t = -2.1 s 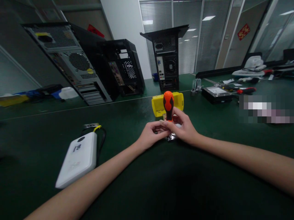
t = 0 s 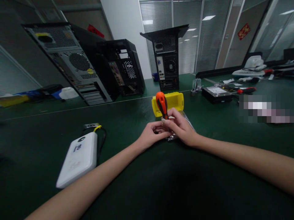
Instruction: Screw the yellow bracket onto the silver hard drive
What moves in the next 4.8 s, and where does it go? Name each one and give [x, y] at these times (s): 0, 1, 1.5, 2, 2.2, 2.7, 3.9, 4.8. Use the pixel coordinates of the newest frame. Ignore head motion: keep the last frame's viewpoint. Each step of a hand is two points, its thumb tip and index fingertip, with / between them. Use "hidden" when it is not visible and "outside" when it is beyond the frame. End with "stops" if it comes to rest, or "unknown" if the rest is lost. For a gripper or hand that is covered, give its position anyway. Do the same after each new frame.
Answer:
orange and black screwdriver: [164, 112] [164, 113] [164, 112] [164, 112] [164, 111] [165, 111] [181, 106] [204, 120]
left hand: [172, 135]/[171, 129] [171, 135]/[171, 128] [171, 135]/[170, 128] [171, 135]/[170, 129] [171, 136]/[170, 129] [172, 137]/[168, 132] [168, 128]/[166, 126] [161, 124]/[163, 122]
right hand: [165, 123]/[168, 122] [165, 122]/[165, 121] [164, 121]/[165, 121] [164, 121]/[167, 120] [164, 120]/[167, 120] [165, 121]/[167, 121] [174, 111]/[173, 108] [197, 112]/[195, 104]

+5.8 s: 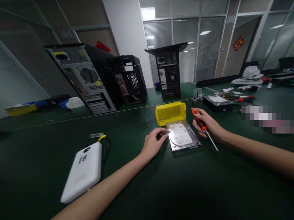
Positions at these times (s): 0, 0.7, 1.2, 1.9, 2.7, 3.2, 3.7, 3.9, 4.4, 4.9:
orange and black screwdriver: [203, 126] [171, 111] [172, 111] [166, 111] [161, 113] [169, 112] [177, 111] [177, 112] [179, 112] [171, 111]
right hand: [195, 114]/[191, 109] [170, 103]/[173, 90] [165, 106]/[172, 90] [156, 109]/[159, 90] [156, 108]/[155, 95] [168, 100]/[167, 94] [176, 109]/[177, 107] [175, 108]/[178, 107] [176, 107]/[181, 108] [168, 107]/[169, 102]

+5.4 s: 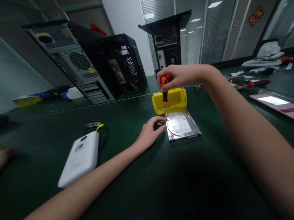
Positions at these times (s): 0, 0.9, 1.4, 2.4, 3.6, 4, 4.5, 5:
orange and black screwdriver: [165, 98] [166, 98] [166, 98] [168, 98] [171, 98] [169, 97] [169, 97] [167, 98]
right hand: [164, 93]/[162, 91] [162, 93]/[164, 89] [157, 91]/[162, 90] [160, 88]/[167, 90] [166, 88]/[168, 91] [161, 88]/[166, 91] [165, 86]/[167, 88] [159, 90]/[165, 87]

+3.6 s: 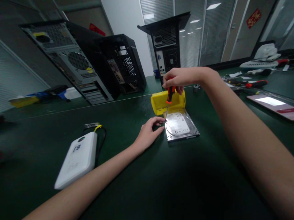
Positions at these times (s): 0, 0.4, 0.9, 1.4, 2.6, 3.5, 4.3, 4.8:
orange and black screwdriver: [170, 98] [167, 98] [168, 98] [165, 99] [165, 99] [164, 98] stops
right hand: [164, 89]/[167, 91] [160, 88]/[165, 91] [163, 86]/[165, 88] [158, 91]/[163, 88] [158, 85]/[164, 89] [156, 85]/[162, 87] [148, 88]/[157, 91] [151, 90]/[161, 87]

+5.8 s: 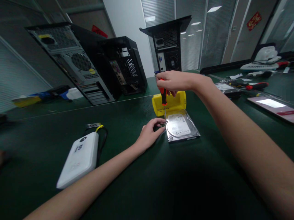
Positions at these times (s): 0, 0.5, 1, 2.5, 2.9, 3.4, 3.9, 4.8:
orange and black screwdriver: [164, 100] [165, 100] [165, 100] [182, 92] [184, 94] [185, 80] [191, 82] [187, 87]
left hand: [165, 128]/[166, 122] [164, 128]/[166, 122] [164, 127]/[166, 122] [163, 126]/[166, 122] [163, 127]/[166, 123] [161, 120]/[162, 114] [161, 116]/[161, 112] [162, 114]/[160, 112]
right hand: [157, 86]/[159, 90] [154, 91]/[165, 94] [158, 86]/[163, 93] [182, 82]/[183, 88] [185, 90]/[185, 92] [181, 59]/[188, 69] [183, 62]/[190, 72] [179, 69]/[188, 76]

